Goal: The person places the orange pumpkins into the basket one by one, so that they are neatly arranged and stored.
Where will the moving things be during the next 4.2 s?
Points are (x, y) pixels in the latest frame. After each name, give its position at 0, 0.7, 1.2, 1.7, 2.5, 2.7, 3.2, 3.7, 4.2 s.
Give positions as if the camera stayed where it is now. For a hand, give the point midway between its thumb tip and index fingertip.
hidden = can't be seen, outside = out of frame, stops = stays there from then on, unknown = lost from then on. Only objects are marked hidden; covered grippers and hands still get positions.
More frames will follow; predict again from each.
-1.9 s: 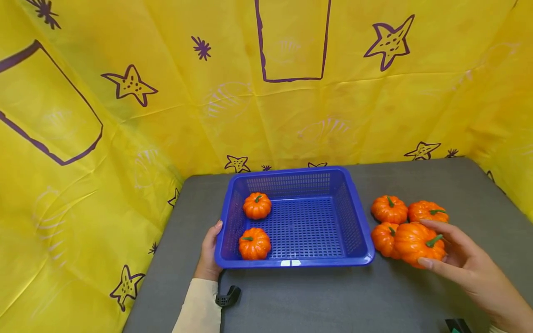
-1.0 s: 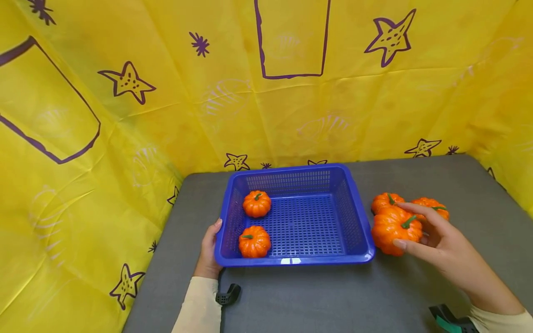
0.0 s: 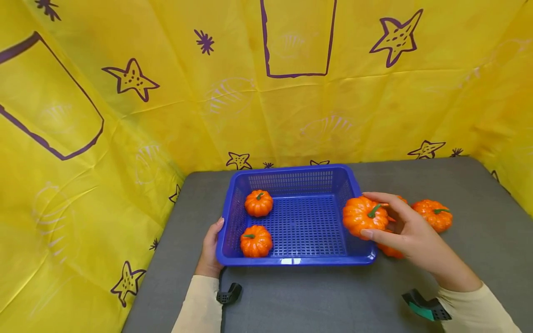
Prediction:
small orange pumpkin: (365, 217) (337, 205) (321, 192) (309, 186) (293, 177) (289, 176) (286, 184) (286, 198) (289, 201)
right hand: (364, 214) (333, 202) (316, 188) (305, 182) (287, 171) (283, 170) (278, 182) (279, 197) (281, 201)

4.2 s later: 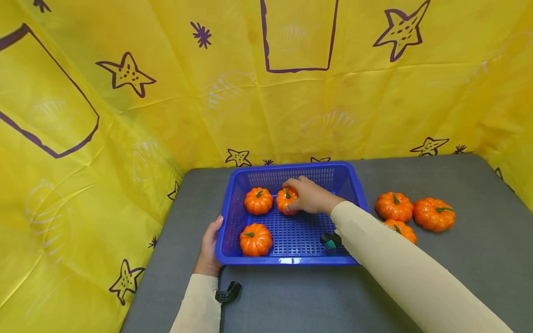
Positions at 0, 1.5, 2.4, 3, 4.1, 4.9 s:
right hand: (281, 200) (284, 173) (308, 167) (328, 170) (376, 191) (400, 211)

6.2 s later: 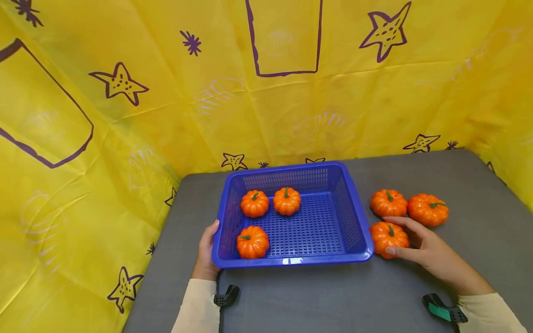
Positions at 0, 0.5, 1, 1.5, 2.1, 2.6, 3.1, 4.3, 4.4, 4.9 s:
small orange pumpkin: (389, 240) (391, 235) (395, 229) (400, 225) (400, 219) (379, 216) (355, 218) (306, 225) (302, 226) (292, 232)
right hand: (386, 235) (392, 231) (396, 226) (404, 221) (404, 216) (383, 213) (357, 215) (300, 225) (296, 226) (283, 232)

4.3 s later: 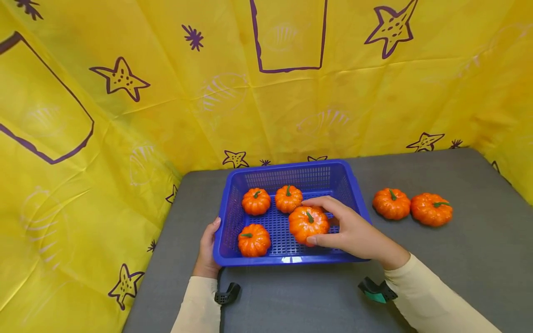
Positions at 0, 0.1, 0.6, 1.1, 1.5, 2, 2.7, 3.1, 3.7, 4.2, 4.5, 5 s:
small orange pumpkin: (309, 224) (306, 226) (294, 231) (293, 236) stops
right hand: (302, 224) (298, 225) (285, 231) (283, 237) (280, 239) (282, 240) (282, 239) (283, 233) (283, 217) (289, 205) (297, 200) (317, 195)

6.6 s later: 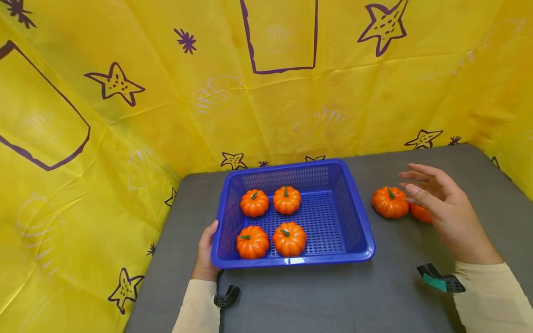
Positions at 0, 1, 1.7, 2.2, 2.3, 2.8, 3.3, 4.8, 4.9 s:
small orange pumpkin: (423, 212) (423, 212) (431, 208) (431, 208) (432, 208) (441, 200) (444, 194) (404, 190) (400, 191)
right hand: (410, 178) (448, 183) (426, 198) (425, 199) (426, 198) (438, 192) (444, 187) (403, 184) (400, 186)

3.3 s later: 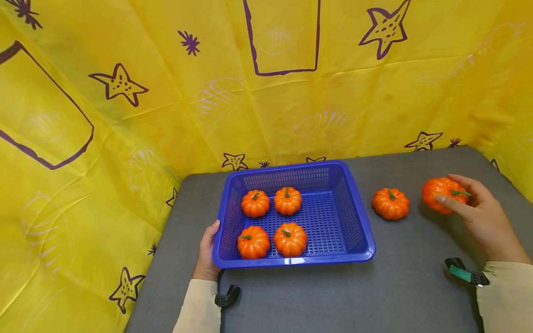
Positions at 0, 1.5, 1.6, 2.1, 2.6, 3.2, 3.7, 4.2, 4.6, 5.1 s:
small orange pumpkin: (444, 195) (405, 191) (402, 192) (384, 195) (360, 194) (335, 194) (322, 190) (315, 186) (314, 186) (313, 194)
right hand: (443, 188) (403, 186) (400, 187) (381, 190) (356, 191) (326, 193) (313, 190) (306, 185) (304, 187) (305, 195)

